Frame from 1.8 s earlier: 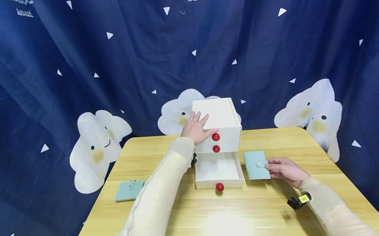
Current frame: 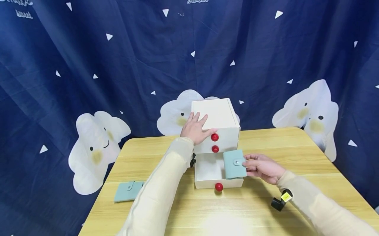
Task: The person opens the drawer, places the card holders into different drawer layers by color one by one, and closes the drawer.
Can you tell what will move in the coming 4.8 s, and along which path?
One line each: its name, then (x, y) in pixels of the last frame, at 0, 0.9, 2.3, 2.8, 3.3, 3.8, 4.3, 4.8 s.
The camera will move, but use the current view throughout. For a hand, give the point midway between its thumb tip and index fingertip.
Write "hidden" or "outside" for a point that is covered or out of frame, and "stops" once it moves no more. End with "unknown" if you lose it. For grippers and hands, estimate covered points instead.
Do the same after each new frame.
teal card holder: (235, 164) (222, 165) (208, 165) (206, 165) stops
right hand: (241, 164) (227, 164) (213, 163) stops

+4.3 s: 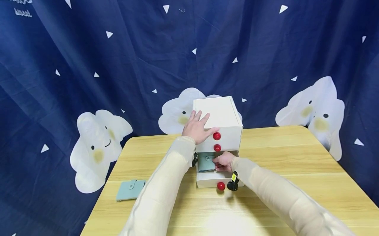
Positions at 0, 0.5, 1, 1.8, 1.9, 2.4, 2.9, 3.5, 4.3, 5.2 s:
right hand: (211, 163) (212, 163) (213, 164) (218, 158) (219, 156) (229, 138) (235, 123) (222, 115) (215, 116) unknown

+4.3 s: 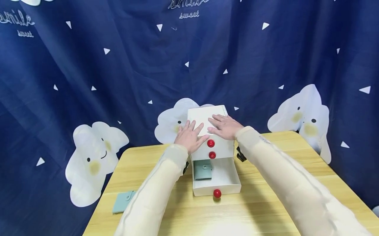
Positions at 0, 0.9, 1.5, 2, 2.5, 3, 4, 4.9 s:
teal card holder: (124, 201) (124, 201) (124, 201) (124, 201) (124, 201) (127, 200) (149, 192) (169, 185)

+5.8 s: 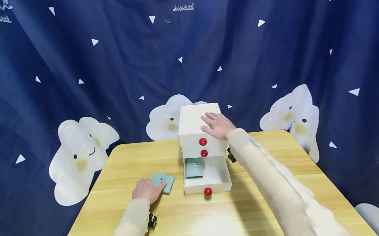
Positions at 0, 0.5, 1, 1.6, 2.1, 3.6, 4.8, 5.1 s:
teal card holder: (162, 183) (163, 183) (163, 183) (165, 179) (167, 179) (163, 176) (183, 173) (189, 171)
left hand: (156, 186) (157, 188) (157, 187) (159, 178) (162, 178) (158, 171) (177, 168) (184, 167)

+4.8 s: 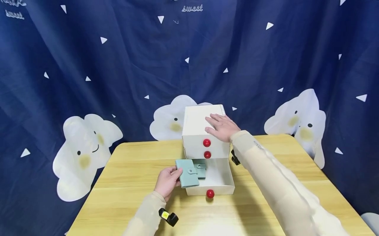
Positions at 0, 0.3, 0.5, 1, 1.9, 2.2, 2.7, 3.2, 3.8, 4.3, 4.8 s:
teal card holder: (187, 173) (193, 171) (197, 171) (204, 171) (216, 171) (220, 171) (222, 172) stops
left hand: (181, 168) (187, 167) (192, 168) (200, 167) (212, 168) (216, 169) (214, 172) (213, 173) (209, 168) (204, 172) (206, 183)

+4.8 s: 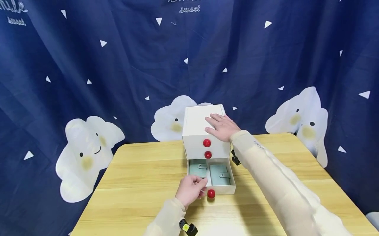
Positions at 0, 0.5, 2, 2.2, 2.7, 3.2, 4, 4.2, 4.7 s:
white drawer with red knob: (210, 180) (210, 180) (211, 181) (211, 180) (210, 177) (210, 176) (209, 175) (210, 174) (209, 171)
left hand: (206, 183) (209, 196) (214, 201) (214, 200) (213, 196) (213, 194) (212, 191) (212, 189) (212, 185)

